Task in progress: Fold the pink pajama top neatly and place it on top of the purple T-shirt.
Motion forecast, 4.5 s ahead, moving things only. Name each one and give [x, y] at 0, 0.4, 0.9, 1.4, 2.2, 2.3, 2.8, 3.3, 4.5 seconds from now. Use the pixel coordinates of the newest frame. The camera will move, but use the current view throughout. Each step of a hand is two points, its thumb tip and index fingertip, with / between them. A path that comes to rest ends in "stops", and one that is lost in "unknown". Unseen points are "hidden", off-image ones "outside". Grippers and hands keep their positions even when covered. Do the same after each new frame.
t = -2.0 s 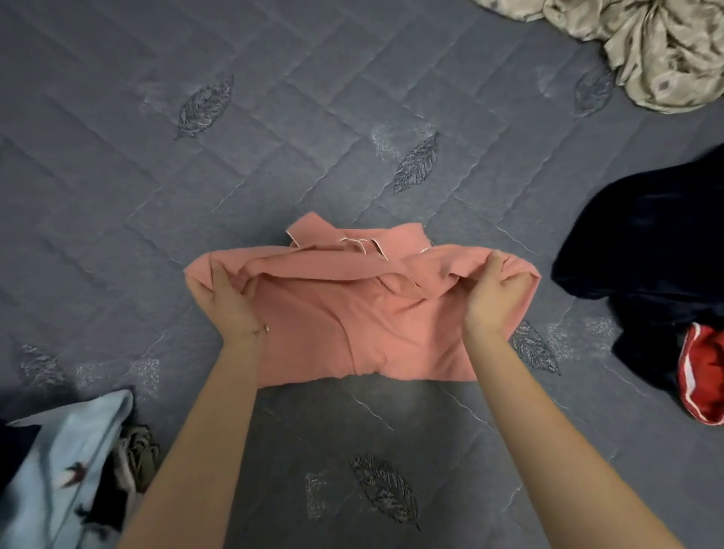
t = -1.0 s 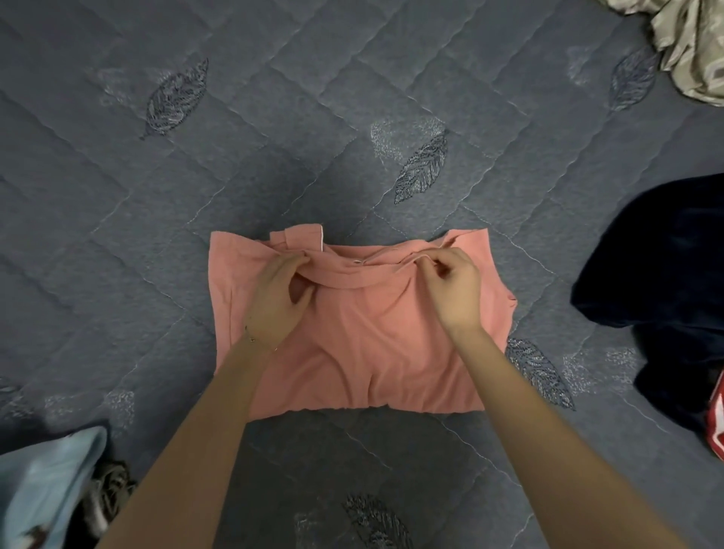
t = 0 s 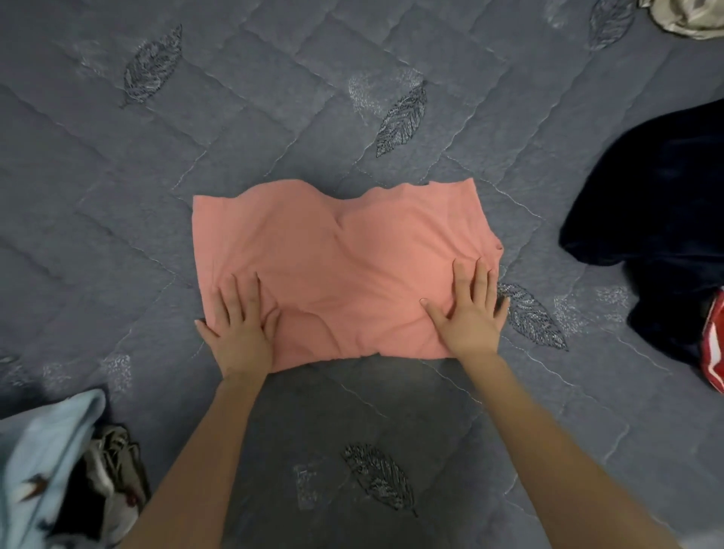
pink pajama top: [348, 277] [341, 262] [355, 261] [332, 246] [326, 278] [326, 277] [331, 273] [330, 283] [345, 329]
left hand: [276, 309]/[249, 277] [289, 343]/[271, 309] [420, 375]/[406, 318] [368, 358]/[317, 304] [243, 376]/[238, 371] [241, 376]/[230, 368] [290, 314]/[275, 282] [250, 340]/[240, 342] [233, 365]/[224, 349]
right hand: [422, 300]/[460, 260] [460, 309]/[474, 302] [484, 324]/[487, 307] [333, 279]/[328, 223] [284, 265]/[276, 230] [276, 256]/[270, 226] [264, 227]/[265, 201] [292, 233]/[310, 213] [360, 316]/[363, 309]

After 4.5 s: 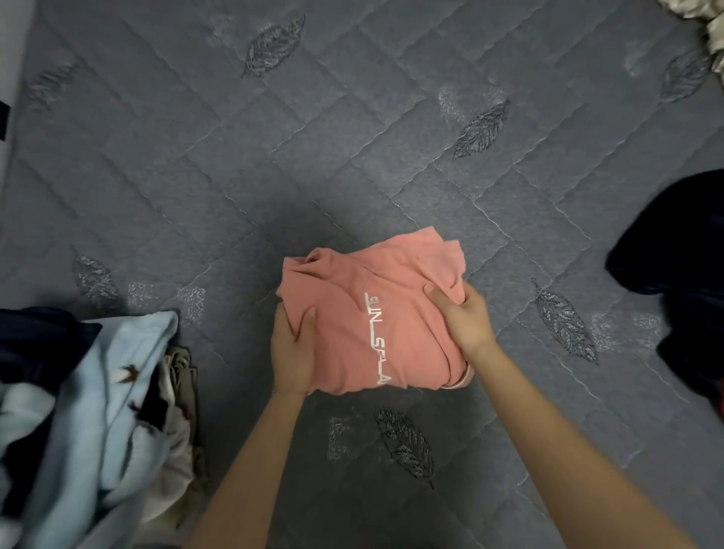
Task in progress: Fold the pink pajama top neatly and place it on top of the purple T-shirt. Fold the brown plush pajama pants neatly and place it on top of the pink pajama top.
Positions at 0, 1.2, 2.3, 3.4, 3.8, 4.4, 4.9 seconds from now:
pink pajama top: [377, 317] [321, 423] [296, 398] stops
left hand: [311, 309]/[303, 295] [220, 443]/[226, 447] outside outside outside outside outside
right hand: [427, 289]/[431, 284] [378, 435]/[380, 441] outside outside outside outside outside

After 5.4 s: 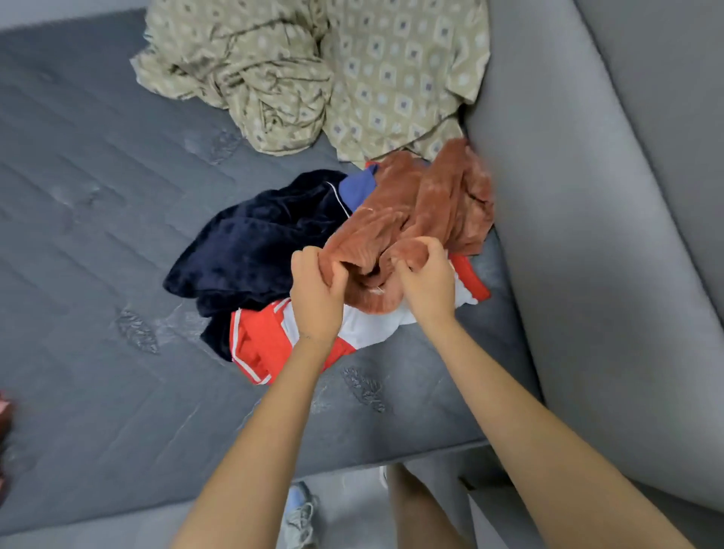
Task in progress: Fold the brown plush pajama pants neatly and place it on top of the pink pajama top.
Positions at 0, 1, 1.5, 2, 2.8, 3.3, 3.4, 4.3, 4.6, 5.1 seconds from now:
brown plush pajama pants: [413, 221] outside outside outside outside outside outside outside outside outside
left hand: [331, 264]/[327, 272] outside outside outside outside outside outside outside outside outside
right hand: [398, 257]/[411, 244] outside outside outside outside outside outside outside outside outside

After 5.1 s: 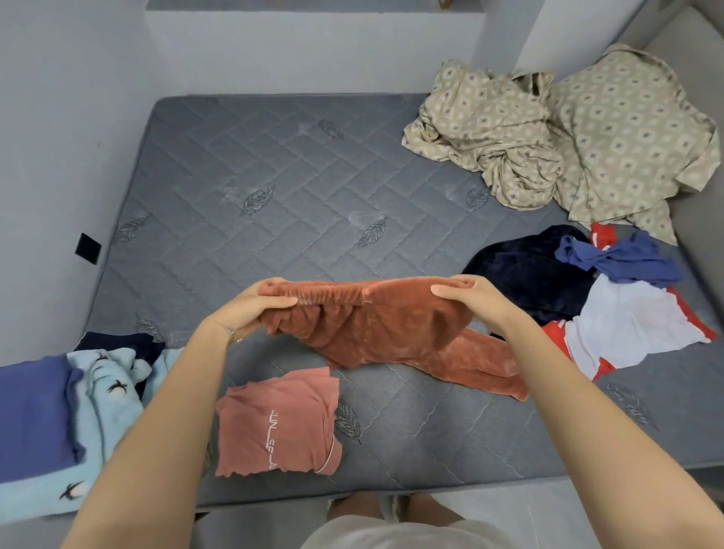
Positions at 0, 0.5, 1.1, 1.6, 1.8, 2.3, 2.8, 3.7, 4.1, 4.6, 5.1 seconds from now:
brown plush pajama pants: [390, 328] [388, 307] [402, 306] [368, 261] [344, 272] [458, 317] [446, 324] [436, 329] [430, 333] [412, 324] [422, 322]
left hand: [303, 306]/[301, 295] [358, 248]/[349, 247] [404, 265]/[408, 241] [326, 227]/[345, 223] [287, 188]/[305, 188] [466, 258]/[466, 264] [500, 291]/[491, 288] [375, 310]/[362, 296] [323, 341]/[320, 334] [340, 327]/[338, 314] [340, 323]/[336, 327]
right hand: [429, 289]/[434, 297] [381, 237]/[401, 250] [381, 209]/[402, 213] [378, 145]/[356, 139] [393, 153]/[360, 155] [531, 246]/[515, 245] [552, 298]/[552, 305] [436, 311]/[444, 289] [374, 330]/[380, 312] [359, 315]/[356, 310] [373, 305]/[368, 300]

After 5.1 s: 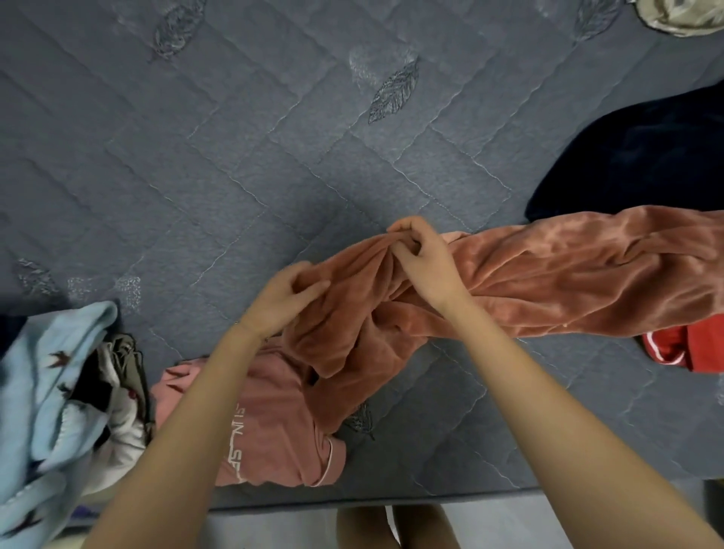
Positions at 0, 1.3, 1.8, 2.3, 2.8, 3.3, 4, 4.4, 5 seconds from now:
brown plush pajama pants: [498, 283] [396, 273] [396, 279] [447, 282] [470, 272] [466, 277] [461, 279] [450, 284] [457, 282]
left hand: [335, 280]/[327, 285] [209, 223]/[190, 237] [258, 264]/[256, 246] [361, 331]/[357, 302] [326, 278]/[317, 269] [326, 311]/[307, 285] [247, 233]/[242, 242] [292, 321]/[284, 340] [328, 311]/[321, 299]
right hand: [397, 244]/[388, 235] [338, 225]/[340, 221] [326, 261]/[335, 239] [372, 302]/[377, 276] [410, 284]/[411, 275] [421, 292]/[445, 265] [439, 271]/[448, 241] [439, 301]/[439, 293] [447, 298]/[446, 294]

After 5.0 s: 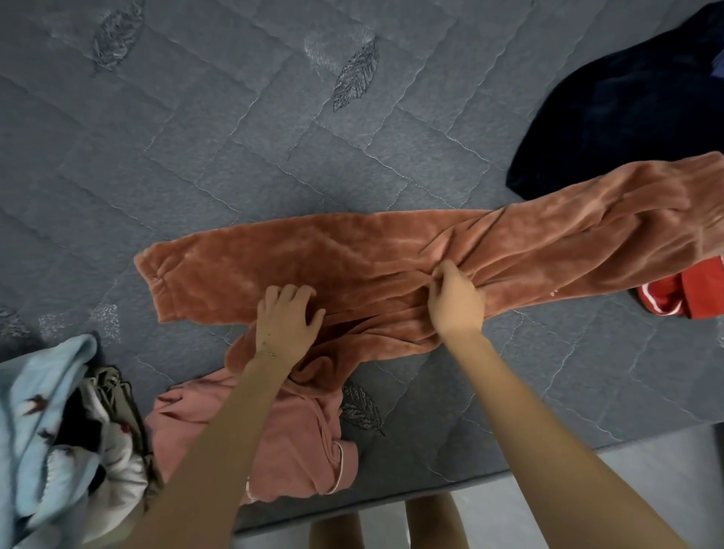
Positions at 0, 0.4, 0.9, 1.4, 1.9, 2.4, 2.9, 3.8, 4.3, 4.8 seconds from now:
brown plush pajama pants: [447, 263] [442, 267] [429, 269] [392, 276] [392, 277] [364, 279] [371, 251] [422, 253] [429, 249] [430, 235]
left hand: [318, 312]/[309, 299] [294, 327]/[286, 306] [237, 290]/[243, 302] [289, 319]/[288, 330] [238, 323]/[222, 294] [138, 262]/[140, 286] [206, 234]/[197, 209] [315, 324]/[304, 316] [173, 263]/[176, 260] [190, 264]/[194, 274]
right hand: [438, 280]/[437, 276] [432, 246]/[420, 232] [399, 273]/[386, 254] [327, 272]/[326, 273] [323, 257]/[325, 260] [314, 217]/[315, 217] [298, 198]/[305, 184] [366, 255]/[375, 255] [425, 238]/[430, 238] [459, 171]/[465, 178]

